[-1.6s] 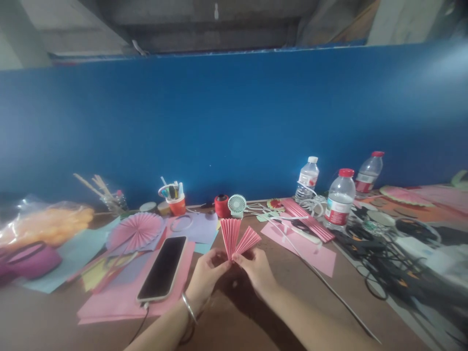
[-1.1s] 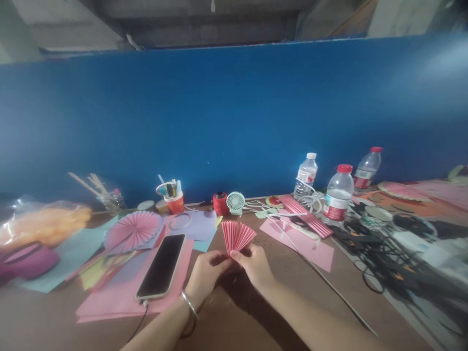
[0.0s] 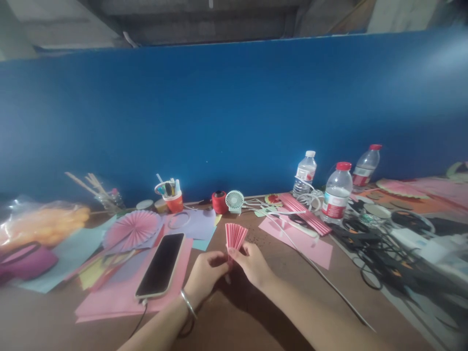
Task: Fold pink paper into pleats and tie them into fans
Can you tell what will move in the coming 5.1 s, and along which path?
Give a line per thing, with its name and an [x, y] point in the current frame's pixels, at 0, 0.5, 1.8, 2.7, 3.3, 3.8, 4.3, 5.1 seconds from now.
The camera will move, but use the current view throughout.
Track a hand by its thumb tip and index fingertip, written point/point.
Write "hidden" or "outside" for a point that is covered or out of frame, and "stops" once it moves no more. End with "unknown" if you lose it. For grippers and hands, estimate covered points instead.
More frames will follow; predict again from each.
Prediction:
pink pleated paper fan: [234, 241] [236, 247] [230, 244] [230, 248] [228, 250] [230, 247] [227, 250] [223, 241]
left hand: [232, 263]/[231, 270] [232, 271]/[235, 274] [220, 252]/[225, 250] [221, 252]/[226, 253] [223, 256]/[225, 254] [220, 255]/[220, 260] [225, 259]/[217, 259] [214, 244]/[212, 237]
right hand: [231, 248]/[230, 253] [236, 242]/[232, 250] [239, 241]/[236, 236] [239, 243]/[235, 240] [243, 241]/[240, 240] [245, 239]/[243, 238] [243, 242]/[240, 240] [240, 243]/[236, 239]

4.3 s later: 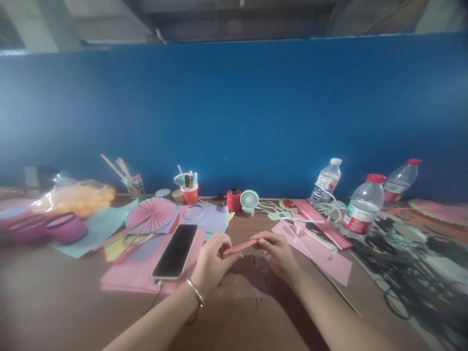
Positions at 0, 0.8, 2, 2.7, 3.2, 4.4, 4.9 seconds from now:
pink pleated paper fan: [242, 247] [238, 236] [236, 255] [238, 251] [237, 271] [233, 286] [233, 287]
left hand: [240, 254]/[231, 253] [230, 239]/[227, 231] [234, 243]/[236, 235] [234, 244]/[240, 240] [234, 246]/[237, 244] [239, 254]/[245, 256] [238, 255]/[243, 261]
right hand: [258, 241]/[255, 239] [255, 241]/[251, 237] [242, 253]/[240, 248] [239, 258]/[238, 254] [238, 257]/[238, 255] [245, 254]/[247, 254] [244, 255]/[244, 256]

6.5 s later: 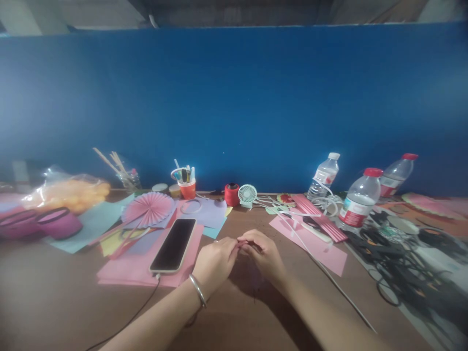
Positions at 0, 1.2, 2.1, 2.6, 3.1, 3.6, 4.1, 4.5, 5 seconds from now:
pink pleated paper fan: [241, 246] [239, 246] [242, 244] [239, 244] [236, 238] [231, 233] [237, 233] stops
left hand: [238, 246]/[237, 252] [243, 250]/[238, 245] [238, 245]/[239, 258] [234, 248]/[238, 256] [232, 242]/[235, 235] [236, 241]/[234, 236] [237, 243]/[237, 241] stops
right hand: [245, 244]/[240, 241] [249, 243]/[247, 248] [251, 237]/[245, 243] [252, 234]/[245, 242] [253, 235]/[245, 234] [238, 251]/[237, 247] [239, 244]/[237, 245] [238, 245]/[240, 252] [236, 248]/[234, 249]

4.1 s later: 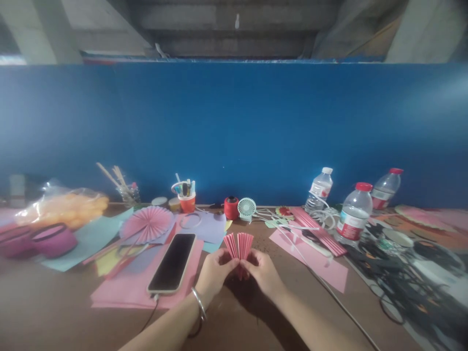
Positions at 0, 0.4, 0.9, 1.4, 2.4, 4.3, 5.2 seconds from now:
pink pleated paper fan: [238, 249] [239, 249] [238, 250] [239, 250] [238, 248] [247, 264] [247, 264]
red thread spool: [231, 208] [231, 208] [231, 208] [231, 208] [231, 208] [224, 200] [220, 233]
left hand: [239, 258]/[238, 257] [240, 261]/[240, 257] [238, 258]/[240, 256] [238, 256]/[239, 258] [232, 250]/[234, 252] [238, 274]/[234, 250] [224, 249]/[207, 236]
right hand: [241, 260]/[239, 261] [240, 261]/[243, 268] [238, 264]/[236, 265] [238, 265]/[237, 266] [254, 243]/[250, 244] [234, 206]/[230, 186] [245, 231]/[238, 222]

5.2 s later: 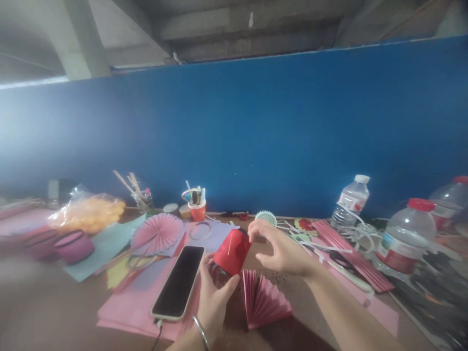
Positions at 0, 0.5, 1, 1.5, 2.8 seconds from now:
red thread spool: [231, 253] [230, 253] [237, 262] [241, 265] [254, 273]
left hand: [235, 275]/[216, 256] [235, 274]/[217, 258] [243, 281]/[224, 258] [246, 285]/[228, 259] [250, 299]/[234, 261]
right hand: [260, 256]/[251, 245] [251, 258]/[250, 264] [254, 249]/[254, 257] [259, 245]/[258, 251] [273, 230]/[272, 236]

